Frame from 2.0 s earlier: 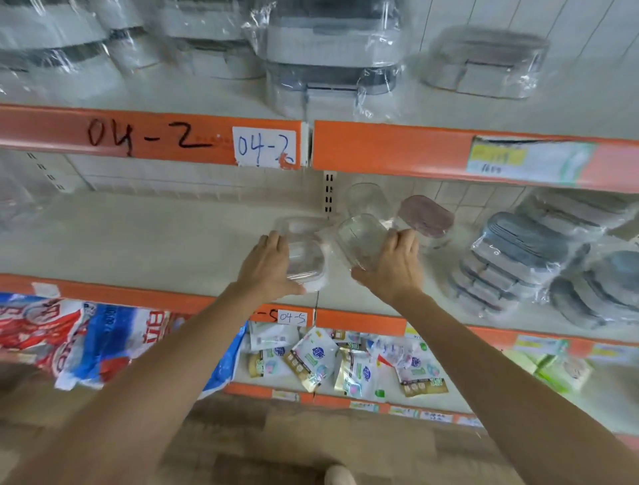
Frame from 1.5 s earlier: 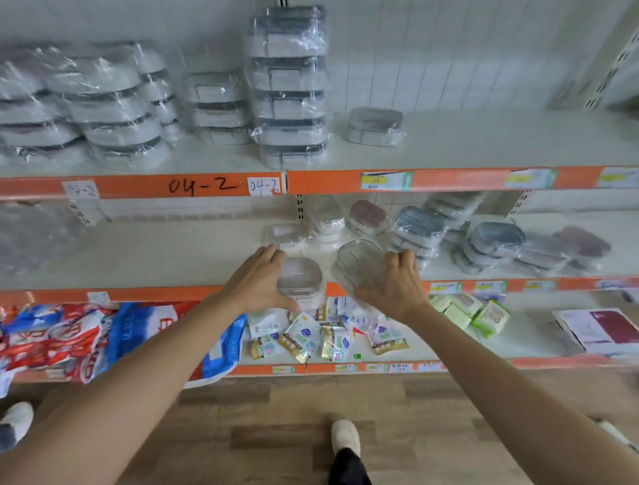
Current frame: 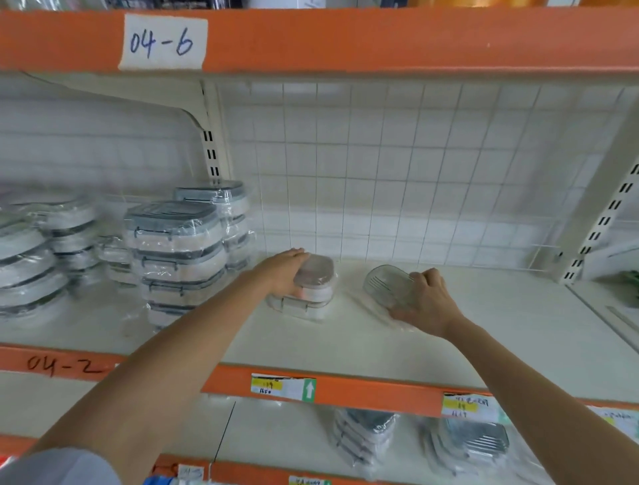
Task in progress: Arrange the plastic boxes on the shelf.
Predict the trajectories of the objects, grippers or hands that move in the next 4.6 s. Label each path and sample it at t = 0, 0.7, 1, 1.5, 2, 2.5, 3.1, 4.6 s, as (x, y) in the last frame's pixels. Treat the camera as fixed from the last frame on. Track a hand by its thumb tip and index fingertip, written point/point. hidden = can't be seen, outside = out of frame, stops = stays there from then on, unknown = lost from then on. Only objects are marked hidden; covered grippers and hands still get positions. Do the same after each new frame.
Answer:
beige-lidded plastic box: (310, 278) (310, 262) (302, 264) stops
green-lidded plastic box: (389, 292) (377, 301) (368, 317) (214, 394) (39, 404) (9, 272) (71, 214) outside
left hand: (303, 290)/(306, 246) (308, 279)/(305, 235) (295, 303)/(300, 293) (144, 391)/(152, 381) (14, 357)/(19, 355) outside (34, 247)/(22, 253) (86, 332)/(86, 336)
right hand: (386, 310)/(406, 282) (378, 320)/(391, 284) (371, 332)/(395, 289) (243, 406)/(286, 339) (84, 427)/(119, 338) (38, 300)/(68, 237) (81, 231)/(129, 201) (123, 293)/(136, 248)

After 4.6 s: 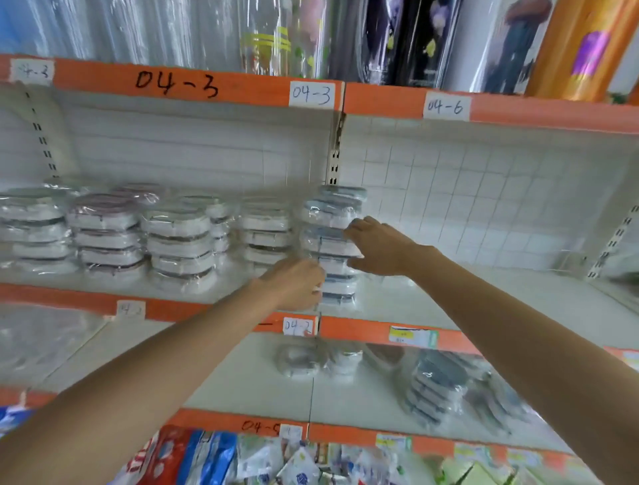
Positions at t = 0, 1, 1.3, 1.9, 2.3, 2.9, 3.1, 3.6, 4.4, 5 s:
beige-lidded plastic box: (299, 361) (299, 361) (312, 366) (309, 380) (297, 428) (208, 388) (210, 339) (221, 248) (244, 232) (327, 268)
green-lidded plastic box: (344, 351) (344, 351) (345, 348) (341, 352) (331, 402) (256, 363) (250, 305) (251, 204) (264, 197) (263, 199)
left hand: (316, 283)/(309, 288) (314, 391)/(304, 367) (317, 381)/(299, 348) (314, 399)/(299, 366) (303, 452)/(282, 406) (209, 436)/(200, 357) (210, 379)/(203, 304) (218, 269)/(222, 211) (231, 246)/(247, 202) (321, 287)/(326, 232)
right hand: (345, 257)/(341, 229) (345, 381)/(366, 358) (333, 353)/(363, 333) (335, 366)/(356, 343) (322, 421)/(346, 393) (240, 397)/(283, 350) (237, 328)/(274, 294) (243, 215)/(263, 195) (260, 204)/(267, 172) (358, 235)/(348, 226)

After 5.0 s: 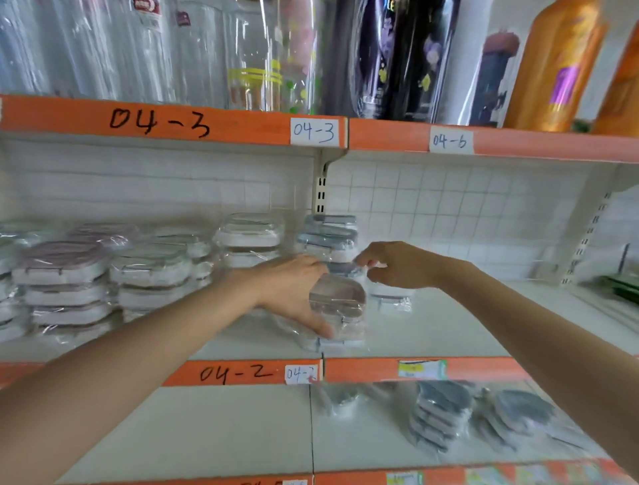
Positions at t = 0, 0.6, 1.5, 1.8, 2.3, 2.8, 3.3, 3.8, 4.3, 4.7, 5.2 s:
beige-lidded plastic box: (335, 308) (445, 338) (385, 267) (390, 266) stops
green-lidded plastic box: (339, 394) (339, 394) (339, 394) (339, 394) (339, 394) (339, 394) (339, 394) (345, 394) (348, 395) (375, 409) outside
blue-lidded plastic box: (444, 399) (444, 399) (444, 399) (444, 399) (444, 399) (444, 399) (444, 399) (440, 399) (440, 397) (434, 405) outside
left hand: (338, 335)/(331, 269) (464, 373)/(439, 315) (408, 323)/(400, 304) (423, 324)/(413, 304) (427, 408)/(413, 402) (396, 454)/(381, 433) (375, 408)/(360, 395) (362, 392)/(320, 385) (367, 396)/(328, 384) (392, 431)/(360, 403) outside/(398, 454)
right hand: (366, 270)/(352, 260) (460, 367)/(449, 322) (399, 276)/(404, 262) (412, 278)/(407, 247) (456, 402)/(436, 383) (418, 471)/(411, 434) (416, 417)/(415, 389) (426, 409)/(438, 382) (430, 406)/(437, 381) (429, 428)/(442, 399) outside/(498, 458)

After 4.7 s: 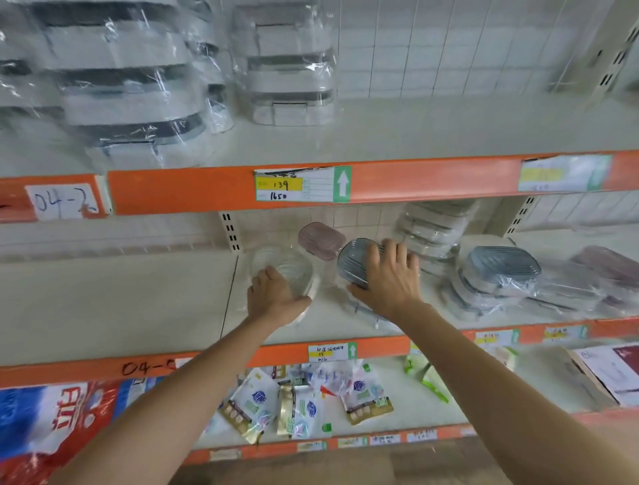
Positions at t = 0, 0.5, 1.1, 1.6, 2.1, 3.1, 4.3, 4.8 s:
green-lidded plastic box: (286, 275) (261, 369) (284, 88) (309, 118) (308, 120) (292, 128) stops
blue-lidded plastic box: (363, 264) (382, 361) (449, 58) (406, 110) (379, 99) (387, 99) stops
green-lidded plastic box: (262, 271) (262, 271) (262, 271) (262, 271) hidden hidden (277, 273) (301, 326)
blue-lidded plastic box: (381, 279) (381, 279) (381, 279) (381, 279) (381, 279) (381, 279) (375, 271) (382, 322)
left hand: (307, 299)/(270, 270) (253, 439)/(240, 318) (279, 159)/(263, 46) (279, 155)/(305, 87) (278, 153)/(304, 86) (323, 238)/(320, 232) (288, 291)/(266, 270) (301, 357)/(283, 316)
right hand: (350, 292)/(376, 256) (343, 399)/(410, 314) (410, 91)/(467, 33) (394, 131)/(402, 85) (374, 120)/(373, 81) (395, 198)/(401, 207) (358, 285)/(380, 252) (360, 347)/(398, 291)

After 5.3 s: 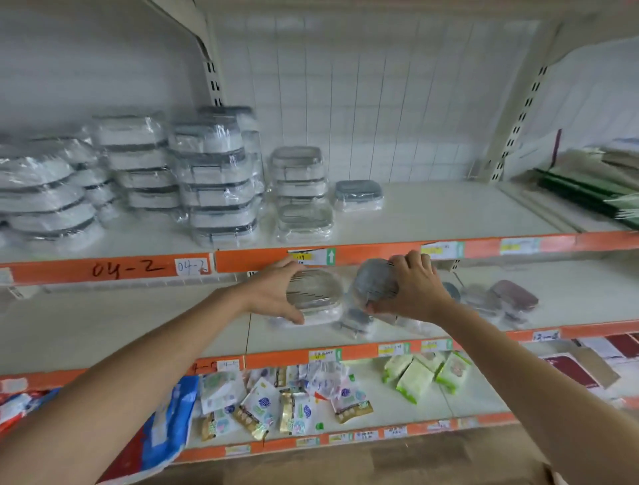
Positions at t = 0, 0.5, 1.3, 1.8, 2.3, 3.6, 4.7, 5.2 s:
green-lidded plastic box: (315, 295) (309, 206) (311, 203) (301, 204) stops
blue-lidded plastic box: (377, 284) (375, 207) (354, 177) (361, 184) stops
pink-lidded plastic box: (318, 278) (318, 278) (318, 278) (318, 278) (318, 278) (342, 325) (386, 219) (379, 219)
blue-lidded plastic box: (356, 320) (356, 320) (356, 320) (356, 320) (352, 308) (401, 325) (373, 158) (368, 164)
left hand: (305, 321)/(309, 266) (305, 221)/(304, 175) (309, 218)/(316, 176) (329, 310)/(333, 303) (314, 304)/(315, 276) (342, 349)/(334, 296) (382, 232)/(375, 205) (390, 257)/(380, 256)
right hand: (364, 307)/(388, 261) (366, 224)/(378, 185) (353, 189)/(354, 157) (368, 286)/(361, 275) (348, 321)/(361, 288) (396, 357)/(413, 299) (380, 177)/(375, 140) (394, 202)/(386, 178)

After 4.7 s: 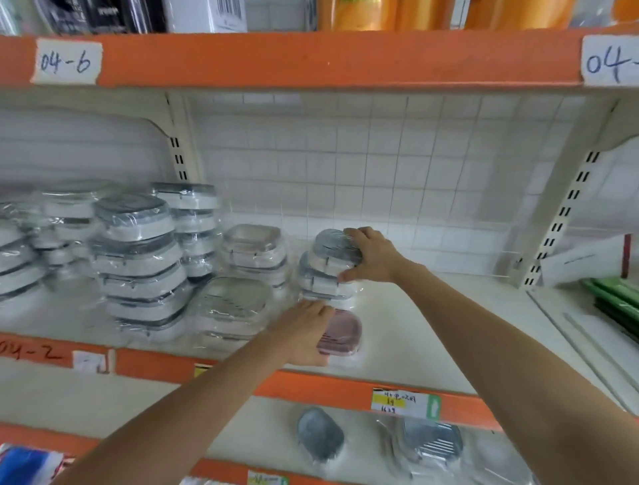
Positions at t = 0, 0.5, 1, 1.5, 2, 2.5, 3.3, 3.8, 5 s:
blue-lidded plastic box: (336, 252) (323, 262) (323, 262) (323, 262) (323, 262) (323, 262) (323, 262) (323, 262) hidden
pink-lidded plastic box: (294, 379) (294, 379) (294, 379) (300, 379) (282, 412) (262, 483) (332, 316) (334, 307) (315, 277)
blue-lidded plastic box: (321, 435) (321, 435) (321, 435) (312, 429) (316, 432) outside (343, 236) (326, 232) hidden
left hand: (328, 354)/(332, 312) (307, 412)/(303, 401) (267, 484)/(281, 451) (284, 398)/(296, 364) (278, 440)/(280, 391) outside/(260, 440) (325, 354)/(323, 287) (330, 339)/(330, 284) (386, 460)/(381, 424)
right hand: (338, 279)/(345, 230) (335, 324)/(335, 287) outside/(324, 454) (298, 467)/(324, 415) (306, 464)/(327, 425) outside/(358, 467) (343, 261)/(361, 209) (332, 256)/(338, 208) (425, 472)/(436, 411)

